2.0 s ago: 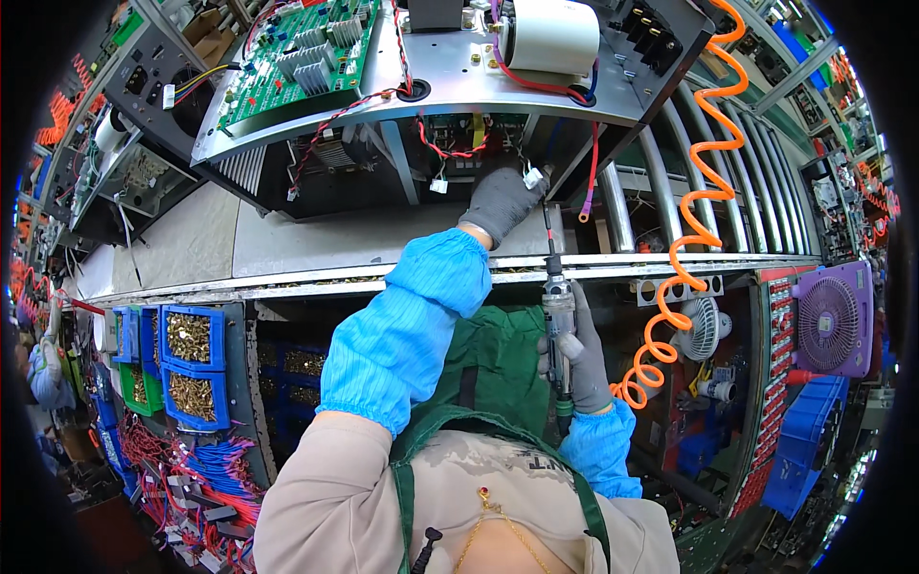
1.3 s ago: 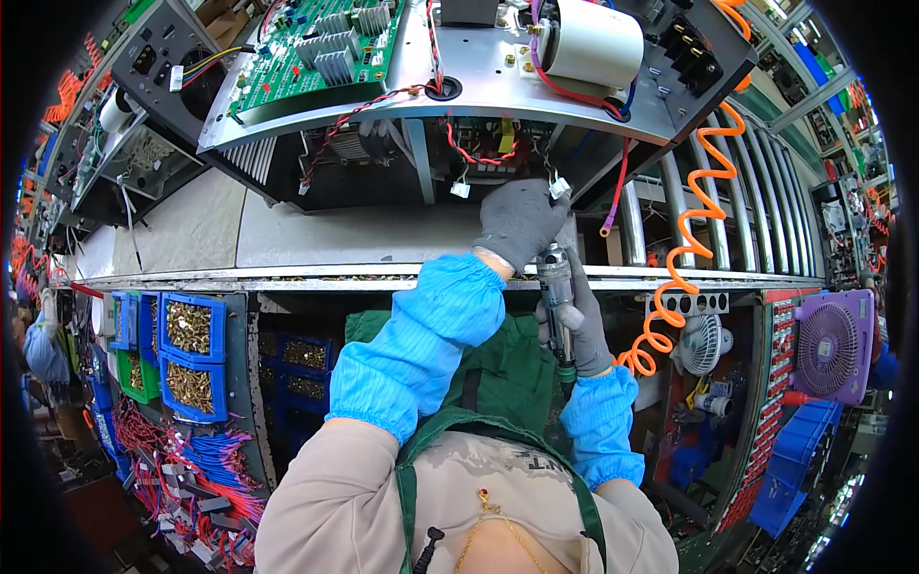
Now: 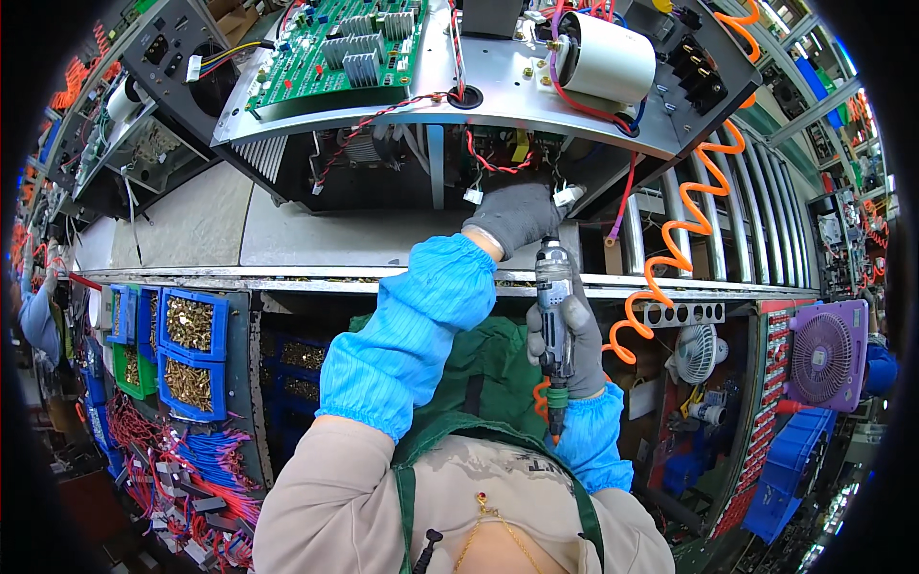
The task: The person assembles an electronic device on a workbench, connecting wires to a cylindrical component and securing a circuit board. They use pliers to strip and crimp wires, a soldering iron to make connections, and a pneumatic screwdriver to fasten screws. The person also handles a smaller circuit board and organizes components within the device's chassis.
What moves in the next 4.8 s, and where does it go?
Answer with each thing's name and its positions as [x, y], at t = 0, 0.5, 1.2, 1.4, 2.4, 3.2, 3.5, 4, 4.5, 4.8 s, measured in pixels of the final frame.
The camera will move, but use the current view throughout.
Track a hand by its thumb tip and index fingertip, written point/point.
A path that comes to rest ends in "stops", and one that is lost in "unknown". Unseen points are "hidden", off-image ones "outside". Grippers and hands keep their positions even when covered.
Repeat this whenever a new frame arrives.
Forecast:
pneumatic screwdriver: [554, 313] [559, 335] [600, 386] [601, 390] [662, 419] [601, 369] [588, 323] [588, 316] [605, 321] [602, 323]
red cable with ring terminal: [626, 198] [626, 198] [626, 198] [626, 198] [610, 176] [602, 175] [606, 164] [602, 160] stops
orange coiled air hose: [689, 212] [693, 223] [713, 247] [713, 244] [727, 241] [749, 246] [701, 215] [710, 216] [703, 197] [704, 196]
left hand: [582, 194]/[540, 219] [553, 206]/[545, 223] [529, 197]/[533, 216] [544, 202]/[545, 215] [600, 209]/[587, 199] [581, 210]/[567, 203] [583, 227]/[562, 189] [584, 225]/[558, 188] [523, 203]/[535, 209] [567, 201]/[575, 213]
right hand: [578, 297]/[557, 266] [578, 308]/[560, 273] [571, 379]/[570, 322] [566, 378]/[568, 319] [625, 408]/[621, 337] [569, 367]/[583, 303] [562, 326]/[577, 267] [568, 315]/[579, 255] [617, 293]/[563, 285] [616, 293]/[558, 283]

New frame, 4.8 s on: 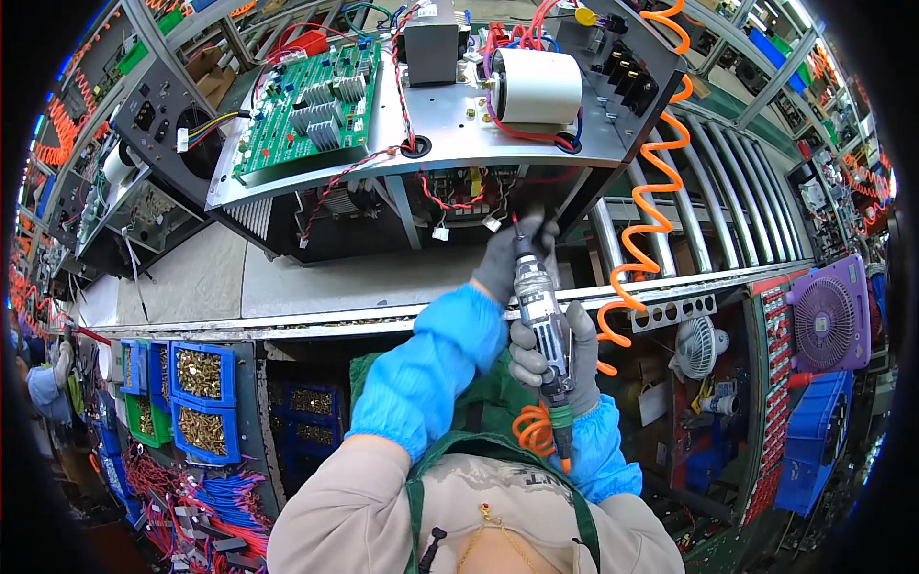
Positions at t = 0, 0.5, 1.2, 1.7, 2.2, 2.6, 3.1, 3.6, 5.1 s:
pneumatic screwdriver: [541, 327] [535, 326] [528, 335] [637, 371] [647, 343] [647, 343] [647, 343] [647, 343] hidden
metal device chassis with green circuit board: [431, 136] [431, 136] [431, 136] [431, 136] [442, 142] [471, 140] [662, 141] [765, 173] [765, 173]
metal device chassis with green circuit board: [132, 184] [132, 184] [132, 184] [132, 184] [132, 184] [132, 184] [132, 184] [125, 188] [275, 97]
orange coiled air hose: [650, 194] [651, 192] [654, 198] [791, 224] [706, 152] [851, 154] [877, 216] [808, 111] [680, 20]
gray pallet board: [366, 281] [366, 281] [366, 281] [366, 281] [419, 277] [429, 278] [576, 232] [575, 145] [575, 145]
gray pallet board: [187, 281] [187, 281] [187, 281] [187, 281] [187, 281] [187, 281] [187, 281] [173, 280] [353, 252]
left hand: [534, 224]/[544, 234] [515, 227]/[522, 231] [535, 228]/[546, 234] [371, 290]/[389, 279] [249, 237]/[239, 223] [258, 217]/[272, 196] [555, 179]/[548, 187] [237, 193]/[226, 196] [232, 140]/[243, 128]
right hand: [587, 303]/[529, 302] [571, 309]/[527, 308] [563, 311]/[525, 299] [642, 375]/[639, 362] [659, 219]/[674, 204] [807, 184]/[834, 189] [840, 247]/[858, 259] [794, 214]/[813, 217] [504, 166]/[520, 140]

